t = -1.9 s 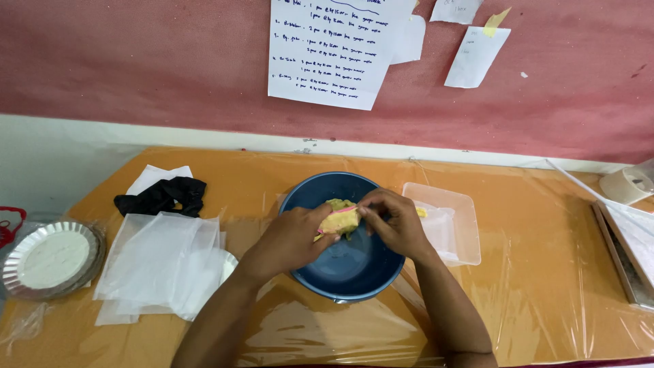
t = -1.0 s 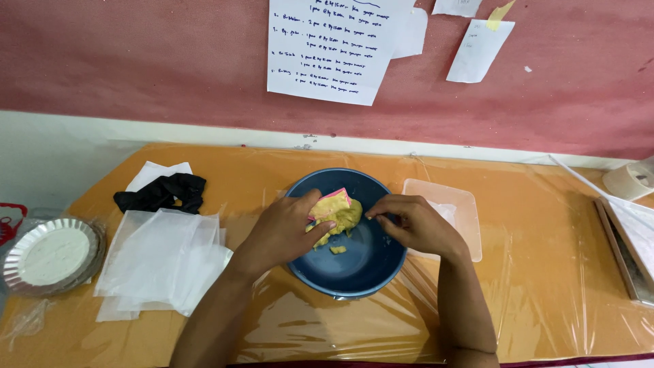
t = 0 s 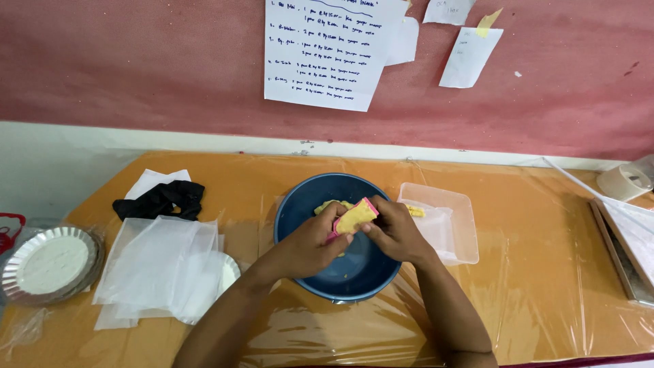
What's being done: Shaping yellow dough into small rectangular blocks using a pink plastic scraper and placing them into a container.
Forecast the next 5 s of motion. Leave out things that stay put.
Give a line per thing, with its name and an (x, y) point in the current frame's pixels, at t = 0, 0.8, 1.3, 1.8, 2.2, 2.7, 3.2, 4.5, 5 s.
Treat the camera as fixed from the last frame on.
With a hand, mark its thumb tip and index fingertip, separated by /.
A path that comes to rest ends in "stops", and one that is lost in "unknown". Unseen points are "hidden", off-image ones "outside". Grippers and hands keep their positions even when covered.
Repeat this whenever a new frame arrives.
pink plastic scraper: (352, 219) (351, 220) (352, 221) (349, 220) (356, 222) (356, 226) (345, 232) (355, 229) (353, 225)
yellow dough piece: (355, 217) (355, 220) (355, 222) (352, 220) (360, 222) (360, 227) stops
left hand: (349, 235)/(351, 223) (349, 233)/(356, 225) (350, 237)/(354, 229) (347, 234)/(353, 229) (353, 234)/(358, 228) (356, 242)/(358, 237) (345, 241)/(348, 237) (350, 244)/(356, 238) (350, 243)/(355, 237)
right hand: (361, 220)/(364, 220) (398, 213)/(364, 229) (367, 211)/(357, 231) (372, 210)/(363, 231) (377, 215)/(361, 233) (368, 209)/(359, 230) (361, 224)/(356, 214) (385, 208)/(363, 233) (378, 214)/(359, 233)

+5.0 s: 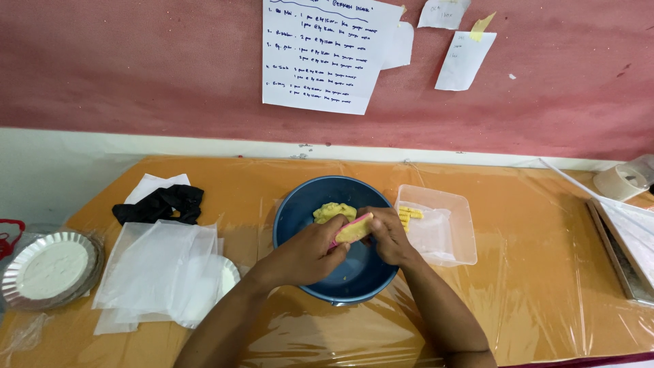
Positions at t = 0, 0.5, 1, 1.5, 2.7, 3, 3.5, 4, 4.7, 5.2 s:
pink plastic scraper: (350, 227) (347, 215) (351, 219) (347, 214) (333, 205) (347, 212) (363, 224) (366, 221) stops
yellow dough piece: (354, 230) (349, 220) (353, 225) (348, 218) (338, 201) (349, 209) (371, 218) (373, 215) stops
left hand: (348, 245)/(352, 239) (337, 230)/(339, 219) (345, 238)/(347, 229) (340, 234)/(344, 222) (332, 232)/(334, 221) (333, 235)/(350, 221) (349, 240)/(353, 234) (348, 234)/(353, 245) stops
right hand: (374, 216)/(356, 235) (368, 207)/(362, 203) (375, 202)/(373, 203) (368, 214)/(366, 209) (378, 207)/(365, 207) (364, 211)/(361, 218) (366, 206)/(354, 223) (375, 209)/(362, 231) (364, 207)/(355, 229) (365, 210)/(356, 226)

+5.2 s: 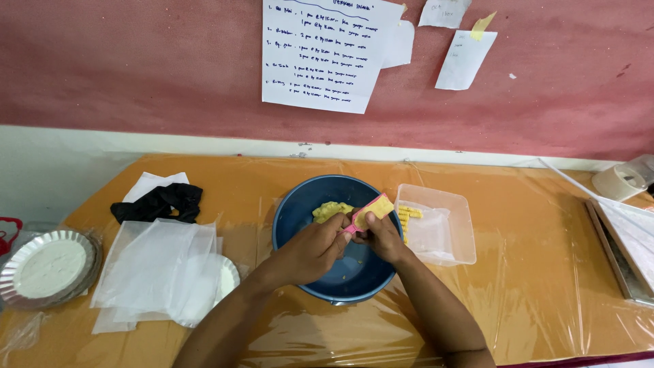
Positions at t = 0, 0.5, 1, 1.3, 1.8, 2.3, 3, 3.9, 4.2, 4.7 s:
left hand: (349, 232)/(351, 242) (349, 231)/(354, 243) (349, 232)/(351, 242) (349, 230)/(351, 241) (348, 230)/(354, 233) (351, 232)/(353, 237) (353, 231)/(353, 236) (341, 235)/(350, 233) (336, 234)/(349, 226) (330, 236)/(341, 225)
right hand: (366, 209)/(356, 225) (363, 211)/(359, 228) (358, 218)/(356, 231) (353, 219)/(352, 233) (350, 220)/(352, 232) (354, 217)/(352, 230) (360, 218)/(355, 226) (338, 223)/(395, 164) (358, 219)/(404, 161) (343, 224)/(395, 159)

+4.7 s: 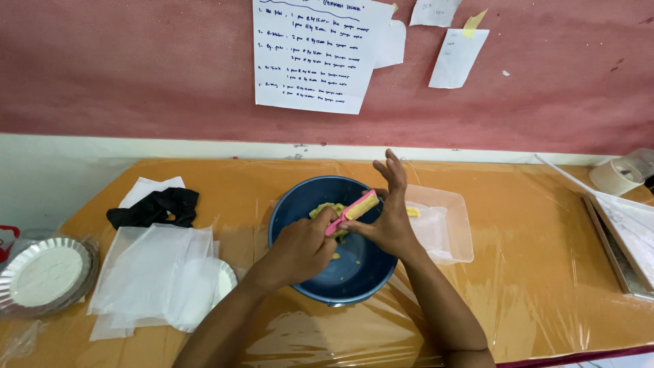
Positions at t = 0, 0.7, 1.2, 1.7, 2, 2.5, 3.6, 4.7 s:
pink plastic scraper: (353, 210) (347, 208) (353, 213) (348, 216) (350, 218) (347, 217) (339, 207) (336, 206)
yellow dough piece: (363, 206) (353, 204) (360, 212) (358, 213) (359, 217) (358, 215) (358, 200) (411, 216)
left hand: (326, 236)/(337, 225) (323, 233)/(331, 223) (328, 238)/(338, 228) (323, 242)/(331, 226) (326, 243)/(334, 228) (318, 242)/(331, 224) (314, 229)/(323, 220) (302, 240)/(316, 226)
right hand: (340, 224)/(389, 158) (349, 219)/(384, 157) (333, 226)/(371, 160) (346, 224)/(378, 156) (334, 237)/(365, 162) (342, 227)/(372, 157) (364, 197)/(359, 197) (419, 222)/(413, 211)

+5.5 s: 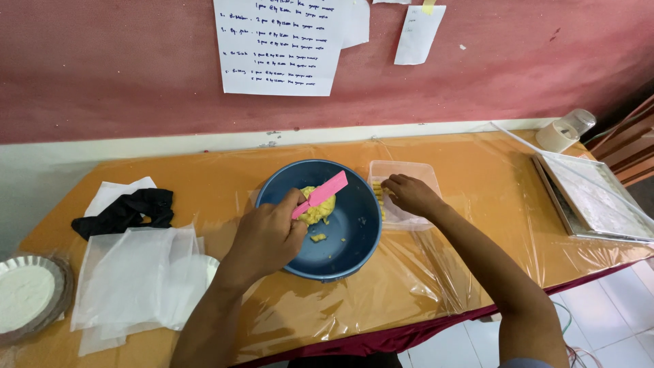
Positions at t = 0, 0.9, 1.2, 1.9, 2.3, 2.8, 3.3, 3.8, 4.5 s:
pink plastic scraper: (323, 192) (322, 192) (322, 192) (314, 162) (302, 161) (300, 159) (297, 158) (284, 151) (288, 175)
left hand: (292, 222)/(302, 212) (292, 226)/(302, 213) (292, 226)/(303, 213) (297, 196)/(307, 190) (310, 188)/(304, 185) (310, 185)/(303, 186) (307, 184)/(300, 186) (301, 176)/(295, 180) (326, 190)/(291, 203)
right hand: (390, 197)/(385, 186) (390, 198)/(387, 191) (390, 197)/(389, 191) (342, 220)/(338, 214) (330, 222)/(313, 207) (324, 217)/(322, 215) (313, 230)/(310, 218) (320, 188)/(318, 175) (326, 193)/(324, 180)

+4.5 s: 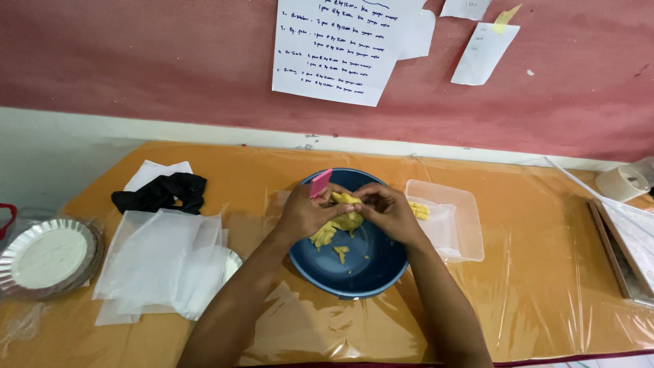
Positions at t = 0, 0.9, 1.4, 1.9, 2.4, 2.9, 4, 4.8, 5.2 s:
pink plastic scraper: (320, 184) (326, 190) (322, 183) (327, 198) (309, 189) (284, 181) (325, 183) (353, 188) (360, 196)
small yellow dough piece: (346, 199) (368, 182) (364, 192) (355, 202) (354, 201) (364, 200) (370, 190) (381, 184) (380, 198)
left hand: (357, 206)/(319, 213) (336, 206)/(328, 200) (354, 207)/(324, 212) (355, 206)/(321, 217) (345, 202)/(313, 212) (339, 186)/(301, 205) (348, 209)/(324, 216) (352, 200)/(341, 228) (356, 214)/(353, 234)
right hand: (355, 207)/(356, 194) (371, 187)/(376, 177) (362, 202)/(369, 185) (354, 214)/(359, 191) (357, 209)/(364, 201) (364, 203)/(373, 197) (364, 199)/(369, 186) (378, 194)/(390, 184) (372, 203)/(379, 190)

